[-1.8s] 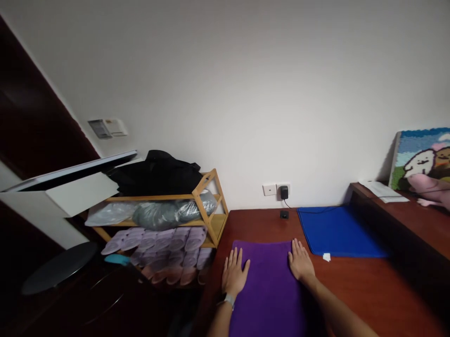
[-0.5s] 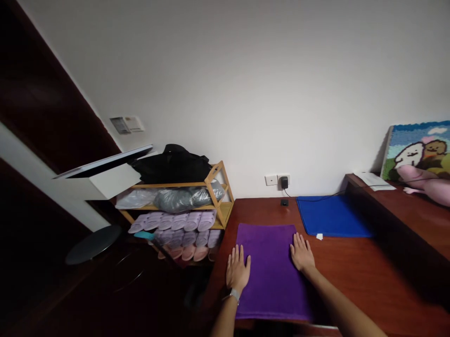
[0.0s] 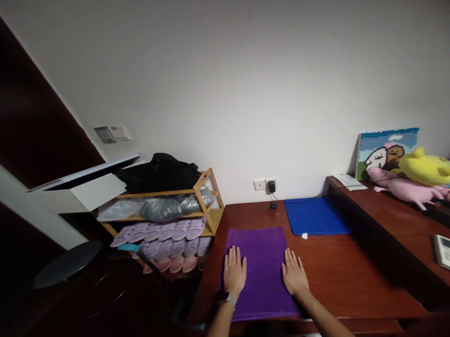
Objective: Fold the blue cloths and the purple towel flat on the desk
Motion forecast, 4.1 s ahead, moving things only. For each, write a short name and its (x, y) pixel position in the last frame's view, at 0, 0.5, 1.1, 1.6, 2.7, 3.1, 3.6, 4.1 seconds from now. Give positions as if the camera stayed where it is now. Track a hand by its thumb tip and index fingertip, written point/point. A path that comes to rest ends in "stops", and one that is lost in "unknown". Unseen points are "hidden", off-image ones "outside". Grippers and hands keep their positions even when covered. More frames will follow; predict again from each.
blue cloth: (314, 215) (314, 215) (314, 215) (314, 215) (319, 220) (335, 255) (336, 262) (336, 262)
left hand: (247, 258)/(241, 247) (249, 274)/(243, 261) (235, 278)/(229, 265) (271, 278)/(268, 263) unknown
right hand: (283, 262)/(286, 250) (283, 262)/(286, 249) (288, 286)/(290, 269) (288, 285)/(287, 268) (302, 240)/(301, 231) (315, 288)/(313, 270) (290, 256)/(289, 244) (275, 239)/(280, 229)

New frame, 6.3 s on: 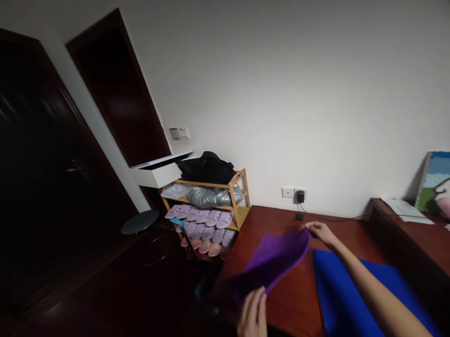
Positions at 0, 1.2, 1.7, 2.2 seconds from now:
purple towel: (273, 262) outside (423, 250) (381, 301)
left hand: (255, 300)/(257, 285) (321, 251)/(312, 241) (337, 237)/(332, 234) (334, 326)/(336, 330)
right hand: (304, 224)/(303, 228) outside outside outside

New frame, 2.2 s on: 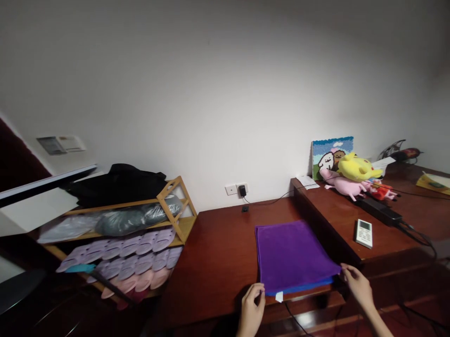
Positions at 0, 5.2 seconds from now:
purple towel: (292, 255) (270, 285)
blue cloth: (301, 286) (293, 278)
left hand: (264, 291)/(267, 293) (266, 334)/(265, 330)
right hand: (343, 269)/(340, 268) (303, 311)/(291, 294)

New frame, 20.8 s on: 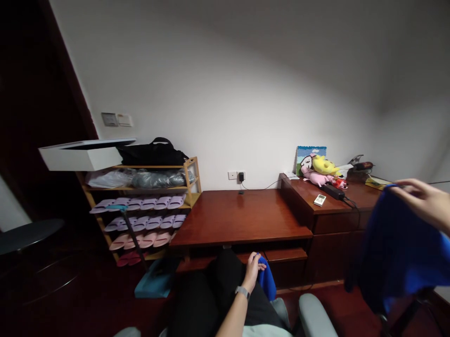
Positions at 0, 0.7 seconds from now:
left hand: (261, 251)/(260, 258) (270, 262)/(268, 260)
right hand: (383, 191)/(381, 188) (268, 259)/(265, 259)

